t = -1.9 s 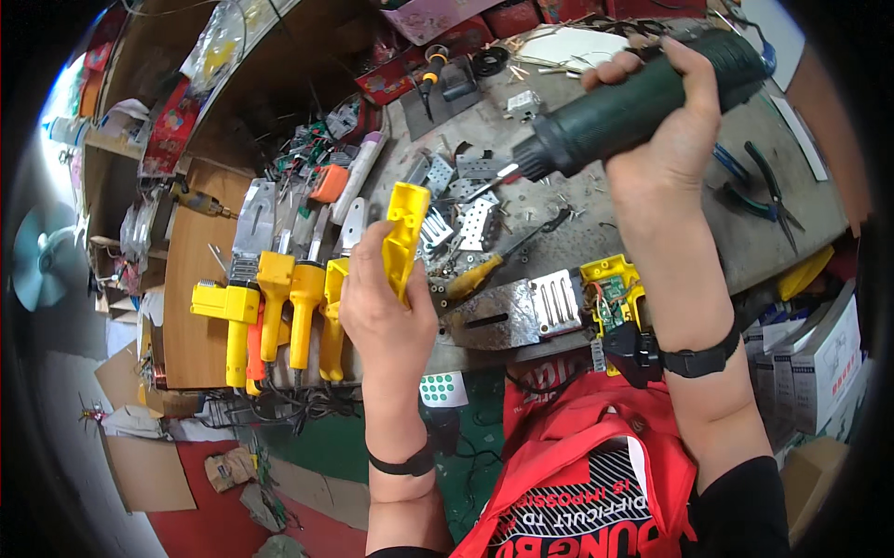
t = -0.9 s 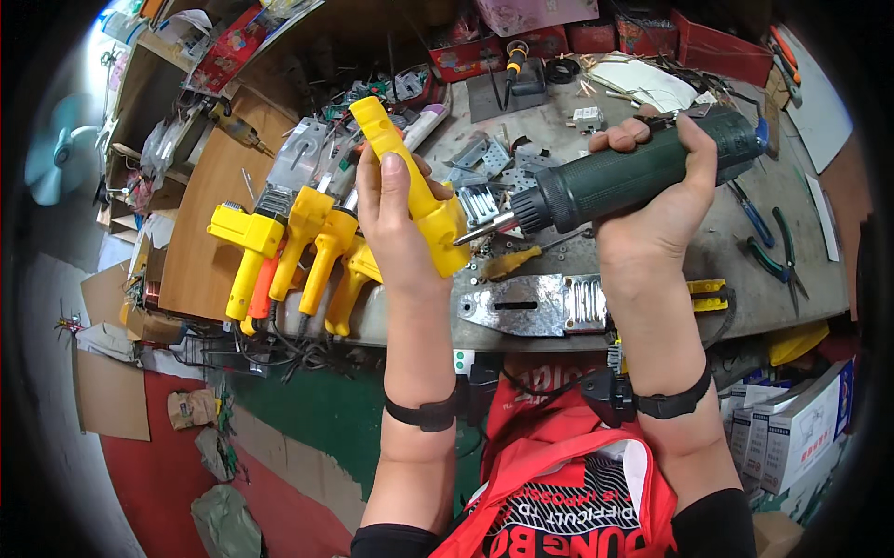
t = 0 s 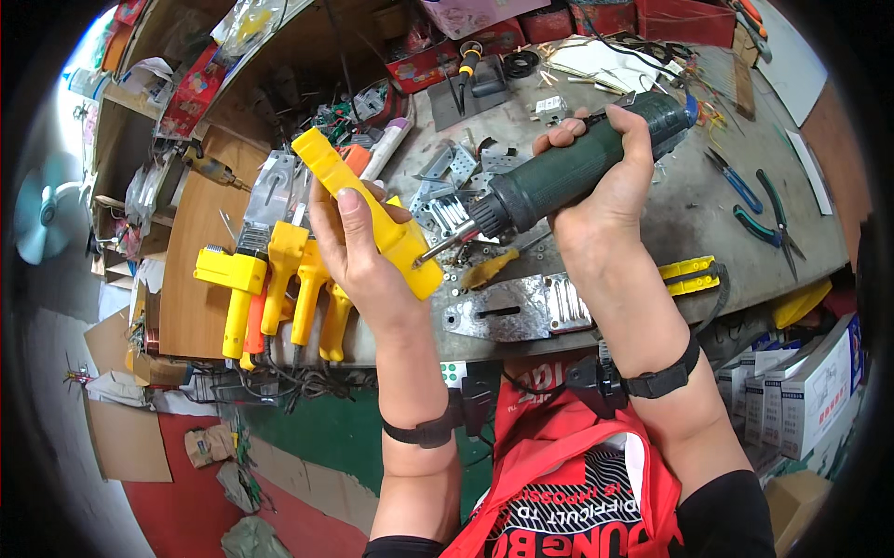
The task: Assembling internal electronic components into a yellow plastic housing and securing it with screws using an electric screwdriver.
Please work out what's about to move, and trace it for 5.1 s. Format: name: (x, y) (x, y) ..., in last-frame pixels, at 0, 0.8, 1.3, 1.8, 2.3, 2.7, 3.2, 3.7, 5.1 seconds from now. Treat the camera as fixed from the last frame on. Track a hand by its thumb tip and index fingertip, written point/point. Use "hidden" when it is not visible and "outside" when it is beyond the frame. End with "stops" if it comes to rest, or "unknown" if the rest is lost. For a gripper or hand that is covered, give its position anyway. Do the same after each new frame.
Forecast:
dark green electric screwdriver: (580, 165) (627, 114) (645, 119) (651, 120) (640, 128) (636, 132) (639, 131) (646, 139) hidden
yellow plastic housing cover half: (374, 223) (359, 259) (388, 256) (375, 263) (359, 260) (372, 253) (366, 257) (362, 260) hidden
left hand: (338, 188)/(352, 177) (292, 233)/(320, 179) (309, 228)/(336, 166) (295, 236)/(319, 175) (286, 237)/(305, 188) (291, 224)/(320, 172) (287, 230)/(316, 173) (284, 232)/(313, 178) unknown
right hand: (611, 106)/(586, 117) (639, 57)/(605, 58) (658, 65)/(626, 64) (678, 62)/(636, 55) (651, 75)/(617, 70) (658, 75)/(624, 74) (662, 75)/(629, 71) (668, 83)/(630, 77) (624, 9)/(602, 22)

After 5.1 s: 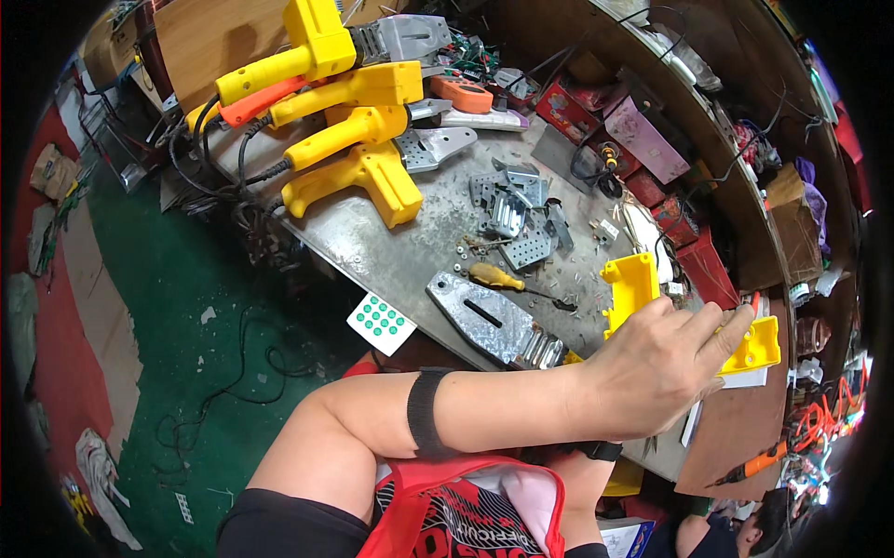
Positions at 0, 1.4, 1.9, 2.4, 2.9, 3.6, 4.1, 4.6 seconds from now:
dark green electric screwdriver: hidden (727, 434) (684, 422) (687, 433) stops
yellow plastic housing cover half: hidden (525, 313) (491, 327) (577, 319) outside hidden hidden hidden
right hand: (721, 255)/(704, 245) (728, 417)/(725, 422) (695, 426)/(706, 424) (583, 411)/(628, 353) outside/(640, 543) (511, 523)/(518, 518) (497, 476)/(510, 458) (661, 458)/(647, 456)

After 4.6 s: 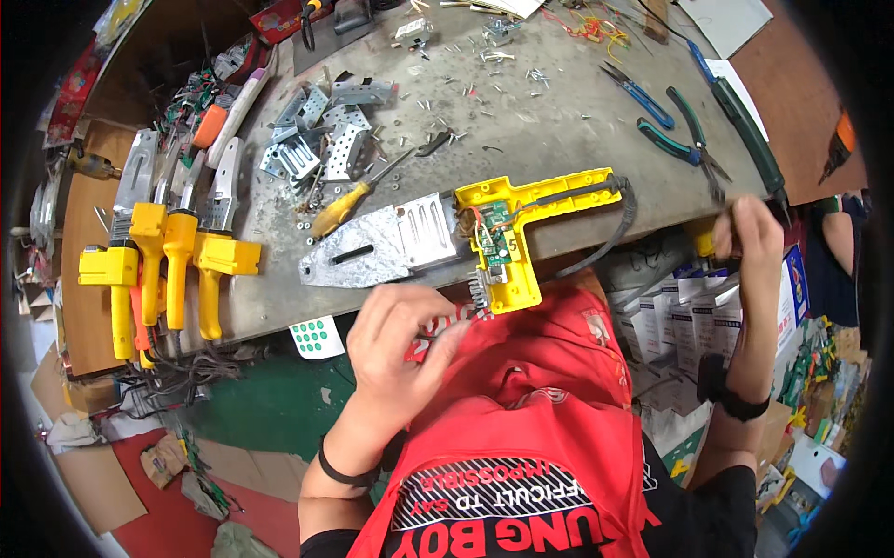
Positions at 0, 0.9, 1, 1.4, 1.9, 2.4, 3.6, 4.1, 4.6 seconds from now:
dark green electric screwdriver: (749, 137) (787, 117) (791, 131) (650, 188) (573, 211) (566, 201) (656, 173) (656, 168) (681, 193)
left hand: (466, 329)/(451, 310) (491, 320)/(469, 276) (492, 320)/(470, 276) (494, 315)/(472, 272) (494, 315)/(473, 274) (494, 315)/(474, 274) (486, 320)/(460, 280) (447, 285)/(444, 270) (447, 277)/(442, 262)
right hand: (737, 198)/(718, 203) (785, 97)/(770, 94) (809, 102)/(758, 54) (744, 175)/(602, 62) (545, 227)/(502, 135) (523, 217)/(494, 134) (650, 170)/(538, 95) (633, 167)/(540, 94) (831, 197)/(623, 14)

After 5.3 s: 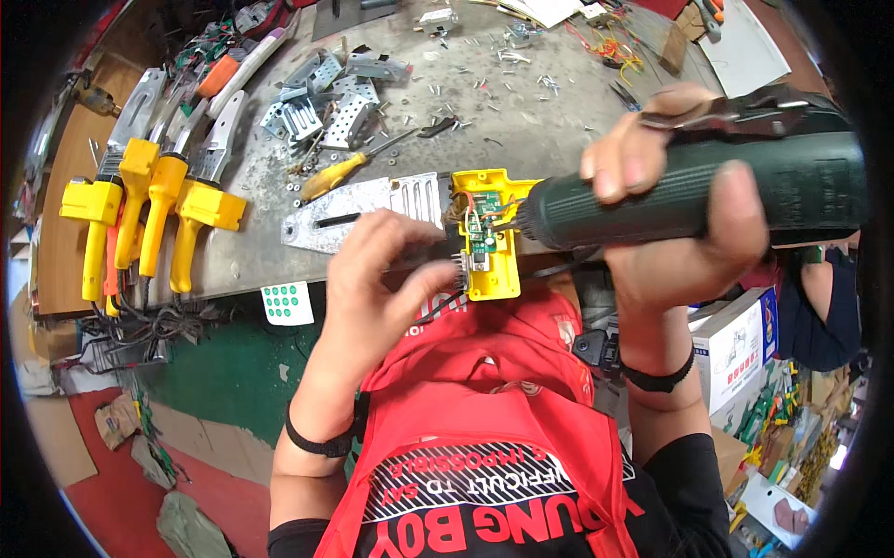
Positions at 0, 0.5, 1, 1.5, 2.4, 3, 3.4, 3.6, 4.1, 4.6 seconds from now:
dark green electric screwdriver: (691, 190) (624, 193) (576, 198) (572, 180) (588, 171) (535, 153) (499, 154) (546, 132) (746, 143) (736, 164)
black power cord: (566, 266) (566, 266) (566, 266) (566, 266) (566, 266) (566, 266) (566, 266) (566, 266) (566, 266) (622, 245)
left hand: (446, 269)/(434, 244) (469, 294)/(455, 256) (473, 295)/(457, 256) (472, 294)/(460, 254) (470, 293)/(458, 253) (471, 294)/(463, 252) (473, 295)/(465, 248) (473, 296)/(465, 249) (470, 300)/(456, 236) (482, 284)/(472, 178)
right hand: (754, 188)/(645, 83) (645, 180)/(551, 100) (602, 195)/(524, 114) (609, 167)/(530, 92) (647, 138)/(533, 67) (545, 137)/(485, 80) (467, 161)/(455, 102) (578, 106)/(488, 52) (743, 161)/(759, 141) (605, 234)/(609, 203)

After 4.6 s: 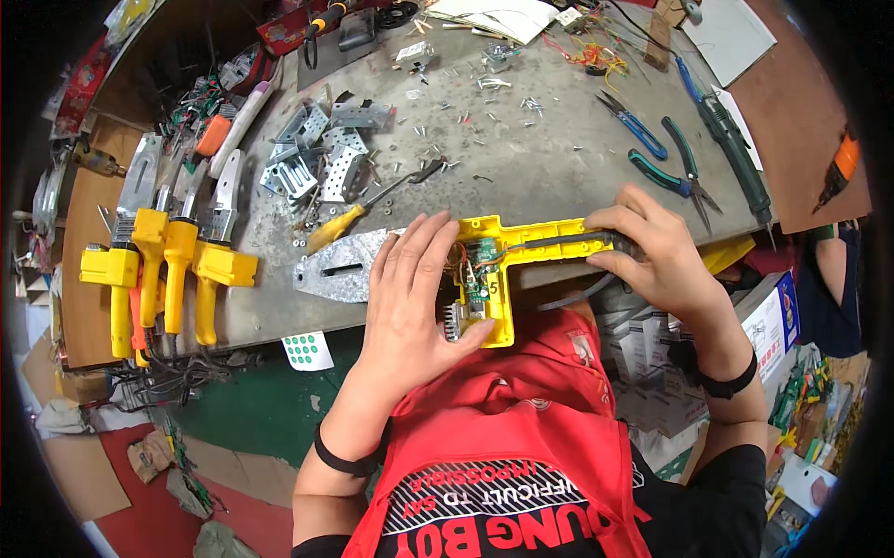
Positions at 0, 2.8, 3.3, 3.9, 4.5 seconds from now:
yellow housing with metal heating plate: (458, 251) (441, 260) stops
green circuit board with wires: (481, 271) (481, 271) (481, 271) (481, 271) (503, 237)
black power cord: (615, 272) (639, 386) (580, 368) hidden hidden
left hand: (484, 321)/(459, 224) (488, 411)/(502, 395) (379, 461)/(377, 462) (474, 540)/(472, 542) (364, 441)/(361, 441)

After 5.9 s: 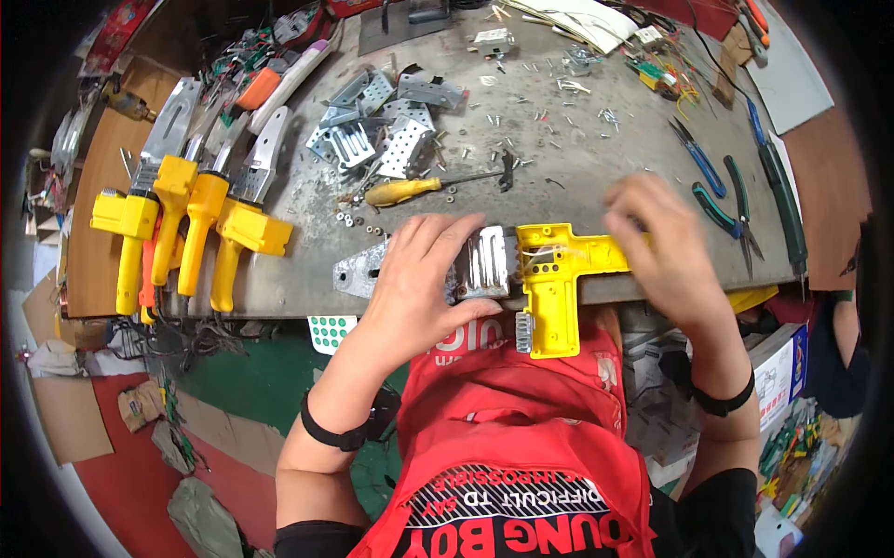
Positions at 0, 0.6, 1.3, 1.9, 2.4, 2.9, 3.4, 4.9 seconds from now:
dark green electric screwdriver: (784, 202) (784, 202) (784, 202) (784, 202) (782, 188) (775, 191) (791, 144) (781, 179)
yellow housing with metal heating plate: (513, 259) (521, 258) (519, 259) (525, 242) (514, 232) (520, 244) (522, 254) (525, 253)
orange pneumatic screwdriver: (859, 251) (859, 251) (859, 251) (859, 251) (859, 251) (859, 251) (859, 251) (692, 202)
left hand: (485, 307)/(477, 219) (481, 299)/(468, 227) (485, 302)/(491, 220) (464, 215)/(454, 223) (459, 275)/(436, 211) (499, 296)/(491, 215) (489, 305)/(487, 232) (512, 295)/(501, 230)
right hand: (610, 241)/(620, 225) (589, 280)/(605, 236) (587, 280)/(603, 238) (649, 220)/(645, 203) (787, 222)/(798, 200) (815, 160)/(786, 135) (772, 138)/(779, 133) (740, 171)/(728, 165)

